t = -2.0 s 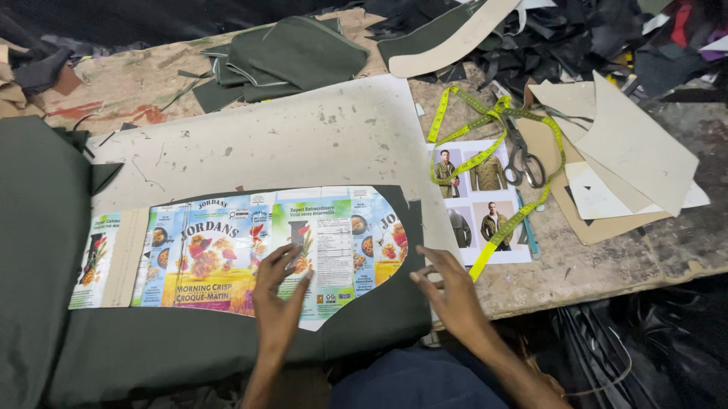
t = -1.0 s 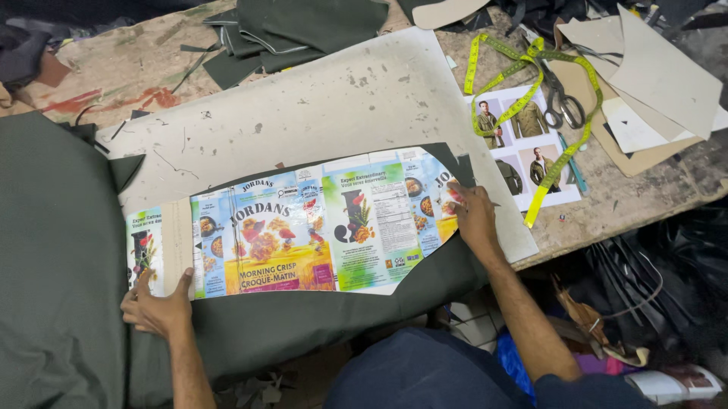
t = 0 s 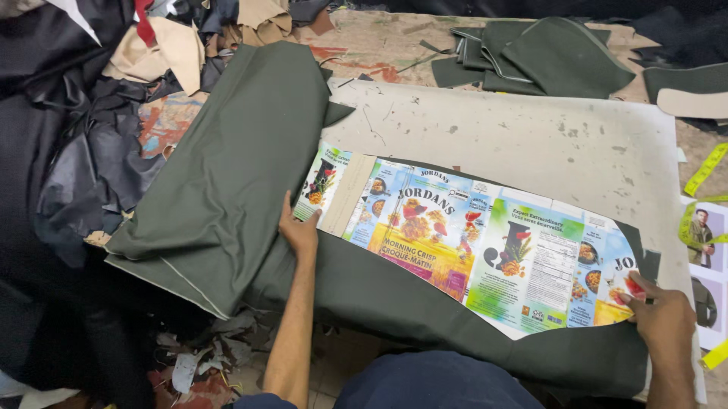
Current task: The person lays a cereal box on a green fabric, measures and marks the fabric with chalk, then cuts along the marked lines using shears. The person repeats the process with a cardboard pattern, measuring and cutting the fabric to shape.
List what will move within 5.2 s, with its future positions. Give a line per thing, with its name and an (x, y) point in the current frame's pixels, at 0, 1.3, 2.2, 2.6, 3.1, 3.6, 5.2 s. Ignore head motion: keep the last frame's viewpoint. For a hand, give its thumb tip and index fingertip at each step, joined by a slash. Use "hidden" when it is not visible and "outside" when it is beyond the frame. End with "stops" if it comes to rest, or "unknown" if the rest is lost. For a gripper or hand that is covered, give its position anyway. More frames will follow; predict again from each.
cereal box sleeve pattern: (464, 239) (473, 242) (478, 231) (497, 248) (487, 244) (464, 224) (464, 229)
left hand: (319, 212)/(290, 192) (294, 184)/(271, 163) (303, 192)/(292, 168) (131, 114)/(128, 97) (355, 196)/(352, 171) (382, 202)/(378, 178) (483, 197)/(483, 180)
right hand: (622, 299)/(635, 281) (638, 292)/(675, 306) (633, 278)/(669, 282) (618, 281)/(652, 284) (649, 283)/(690, 280) (655, 273)/(664, 246) outside

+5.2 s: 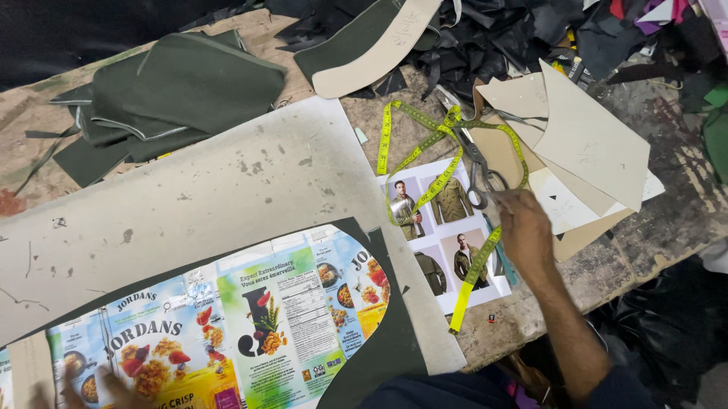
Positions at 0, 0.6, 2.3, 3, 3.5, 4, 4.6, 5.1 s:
yellow measuring tape: (449, 165) (455, 162) (283, 263) (223, 303) (227, 308) (226, 309) (235, 303) (241, 291)
left hand: (120, 364)/(99, 353) (433, 289)/(434, 274) outside outside (9, 390)/(19, 398) (11, 387)/(21, 393) outside outside
right hand: (502, 211)/(491, 193) (508, 254)/(484, 247) (452, 160)/(460, 150) (349, 302)/(361, 293) (332, 326)/(344, 307) (330, 326)/(343, 305) (339, 315)/(350, 294) (351, 306)/(361, 288)

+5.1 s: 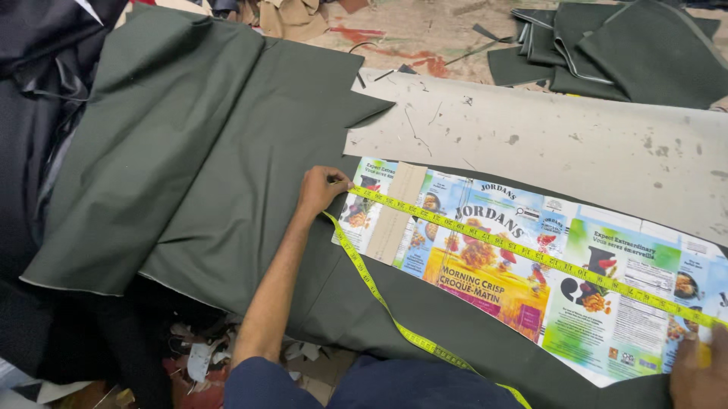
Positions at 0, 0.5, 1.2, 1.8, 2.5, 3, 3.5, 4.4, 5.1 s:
yellow measuring tape: (506, 244) (510, 248) (522, 245) (517, 240) (505, 242) (511, 248) (496, 249) (492, 234) (495, 234)
left hand: (351, 183)/(349, 179) (349, 187)/(347, 182) (354, 200)/(372, 194) (372, 205)/(364, 197) (373, 211)/(362, 204) unknown
right hand: (693, 343)/(720, 336) (691, 336)/(713, 329) (694, 332)/(713, 327) (681, 325)/(703, 318) (715, 339)/outside outside (703, 350)/outside (646, 329)/(664, 323) (651, 334)/(667, 326)

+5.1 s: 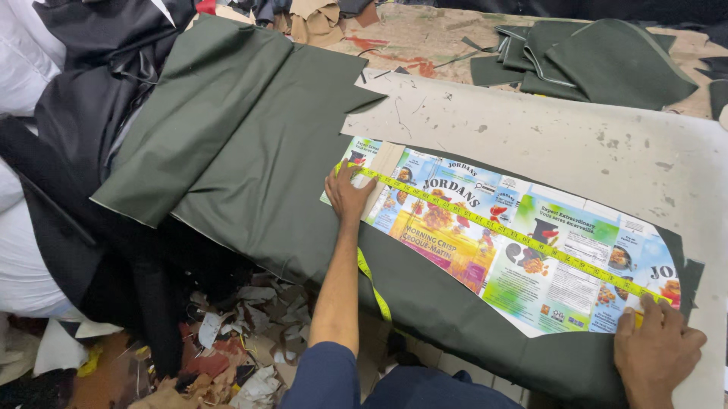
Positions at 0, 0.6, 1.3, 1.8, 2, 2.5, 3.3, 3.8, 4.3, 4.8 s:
yellow measuring tape: (491, 224) (497, 227) (500, 225) (500, 229) (587, 274) (513, 223) outside stops
small white tailor's chalk: hidden hidden hidden hidden hidden hidden outside (705, 252) (664, 224) (687, 300)
left hand: (374, 181)/(357, 168) (377, 179)/(356, 166) (376, 176)/(360, 165) (367, 190)/(366, 176) (564, 353)/(590, 353) (340, 114)/(342, 119) (641, 296)/(651, 263) (651, 301)/(655, 252) stops
right hand: (632, 319)/(647, 312) (629, 305)/(648, 297) (629, 301)/(642, 290) (610, 308)/(657, 287) (515, 340)/(546, 280) (685, 283)/(668, 284) outside (710, 258)/(717, 247) (666, 232)/(670, 227) (681, 301)/(692, 301)

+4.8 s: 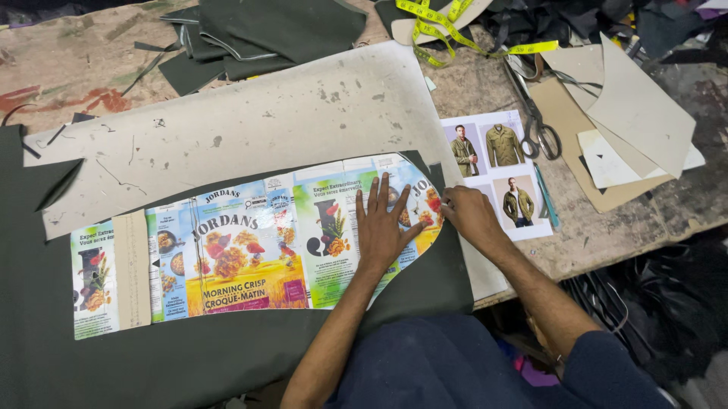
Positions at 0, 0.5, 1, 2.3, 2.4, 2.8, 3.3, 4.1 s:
small white tailor's chalk: (442, 204) (430, 245) (390, 281) (346, 220) (292, 215) (77, 223) (50, 231) (75, 221)
left hand: (424, 226)/(407, 187) (421, 227)/(404, 188) (420, 227)/(402, 189) (194, 248)/(168, 228) (140, 260)/(100, 246) (133, 261)/(75, 249) (125, 261)/(62, 248) (124, 262)/(75, 244)
right hand: (440, 208)/(445, 203) (428, 244)/(435, 243) (389, 281)/(395, 280) (345, 227)/(344, 215) (291, 221)/(286, 211) (83, 228)/(74, 221) (54, 230)/(51, 226) (79, 225)/(76, 219)

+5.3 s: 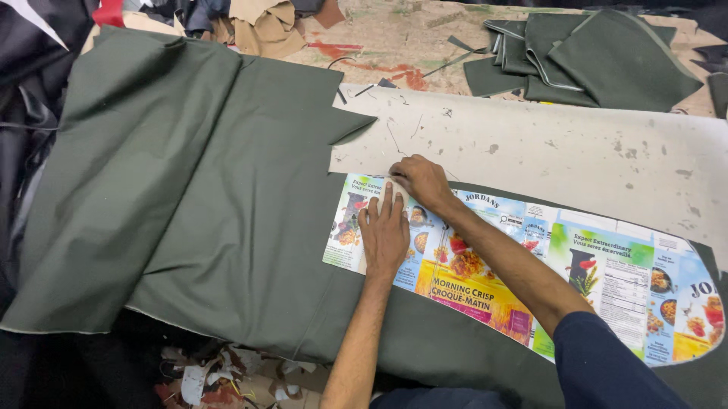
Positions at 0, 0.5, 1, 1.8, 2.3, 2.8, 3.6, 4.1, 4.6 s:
cereal box sleeve pattern: (512, 264) (512, 264) (512, 264) (512, 264) (512, 264) (492, 266) (489, 259) (498, 256) (496, 255)
small white tailor's chalk: (391, 174) (469, 189) (541, 199) (695, 240) (712, 341) (721, 353) outside outside (654, 369)
left hand: (404, 216)/(398, 195) (402, 217)/(395, 195) (411, 221)/(391, 197) (414, 227)/(390, 202) (411, 232)/(386, 204) (357, 253)/(321, 227) (352, 238)/(319, 218) (361, 250)/(333, 223) (362, 250)/(333, 222)
right hand: (395, 178)/(395, 173) (472, 194)/(471, 189) (543, 203)/(543, 197) (709, 249)/(699, 239) (711, 342)/(721, 336) (711, 354)/(718, 353) outside (727, 357)/outside (651, 367)/(665, 370)

